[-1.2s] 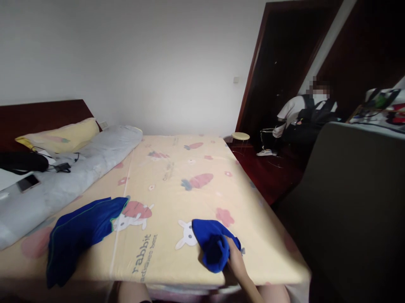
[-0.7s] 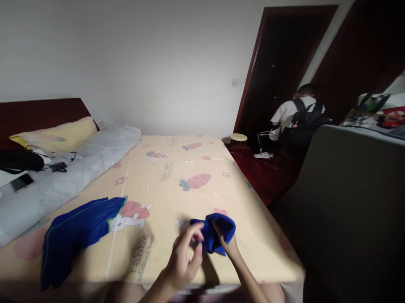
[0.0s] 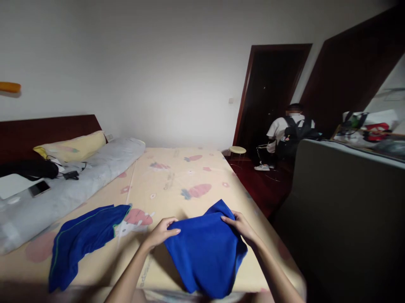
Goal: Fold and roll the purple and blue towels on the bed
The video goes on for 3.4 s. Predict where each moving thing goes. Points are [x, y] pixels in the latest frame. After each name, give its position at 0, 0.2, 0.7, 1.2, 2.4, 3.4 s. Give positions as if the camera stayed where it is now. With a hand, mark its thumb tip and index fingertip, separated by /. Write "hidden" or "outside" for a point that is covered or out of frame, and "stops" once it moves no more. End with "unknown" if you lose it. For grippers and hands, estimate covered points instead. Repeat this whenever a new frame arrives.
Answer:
blue towel with white tag: [206, 250] [201, 238] [193, 235] [194, 242] [197, 257] [202, 259]
left hand: [180, 227]/[180, 224] [176, 211]/[180, 205] [178, 273]/[185, 260] [170, 268]/[172, 274] [206, 249]/[201, 263] [140, 219]/[140, 221]
right hand: [222, 217]/[222, 220] [220, 211]/[219, 212] [222, 268]/[216, 255] [227, 263]/[223, 265] [208, 253]/[209, 251] [261, 228]/[262, 231]

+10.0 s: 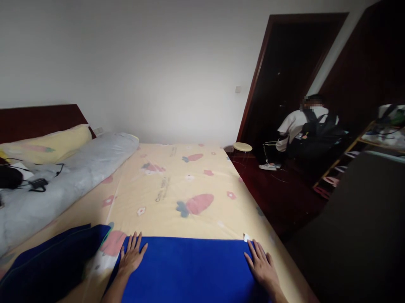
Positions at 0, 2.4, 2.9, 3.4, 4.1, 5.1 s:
blue towel with white tag: [193, 274] [201, 292] outside outside [185, 270] [192, 252]
left hand: [144, 244]/[140, 233] [189, 231]/[185, 237] [109, 288]/[105, 271] outside/[82, 265] [127, 244]/[125, 240] [148, 288]/[152, 294]

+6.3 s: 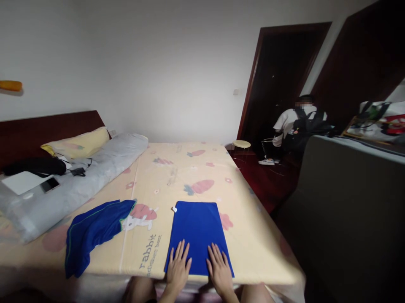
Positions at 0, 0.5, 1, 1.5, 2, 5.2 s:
left hand: [188, 259]/[190, 243] [190, 253]/[191, 238] [196, 253]/[196, 238] [185, 256]/[186, 241] [190, 250]/[192, 236] unknown
right hand: [207, 262]/[207, 247] [206, 254]/[207, 240] [199, 253]/[201, 239] [211, 255]/[215, 241] [201, 250]/[202, 236] unknown

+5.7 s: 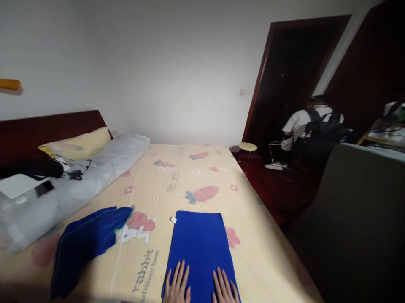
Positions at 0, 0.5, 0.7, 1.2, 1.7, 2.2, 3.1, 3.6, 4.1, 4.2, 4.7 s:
left hand: [182, 285]/[189, 268] [184, 286]/[189, 269] [185, 285]/[189, 268] [187, 298]/[191, 276] [170, 301]/[181, 282] [160, 292]/[174, 283] [164, 277]/[164, 278] unknown
right hand: [215, 291]/[214, 274] [215, 293]/[214, 275] [215, 291]/[213, 274] [212, 292]/[213, 273] outside/[220, 284] outside/[226, 288] [237, 292]/[236, 292] [233, 280]/[231, 282] [236, 292]/[227, 281] [232, 289]/[227, 286] [205, 285]/[199, 281]

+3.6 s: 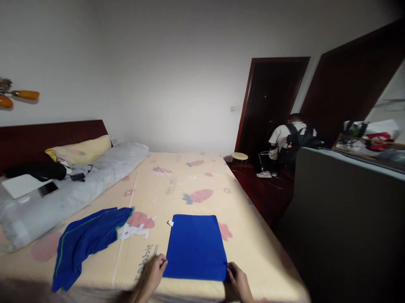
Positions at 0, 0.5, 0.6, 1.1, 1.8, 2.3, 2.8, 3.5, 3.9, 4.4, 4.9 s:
right hand: [226, 264]/[224, 267] [229, 276]/[221, 268] [225, 273]/[221, 271] [202, 271]/[195, 269] [228, 284]/[220, 273] [230, 285]/[224, 279] [225, 273]/[219, 262] [229, 285]/[220, 270] [226, 277]/[221, 271] [214, 274]/[208, 262] [226, 287]/[217, 270]

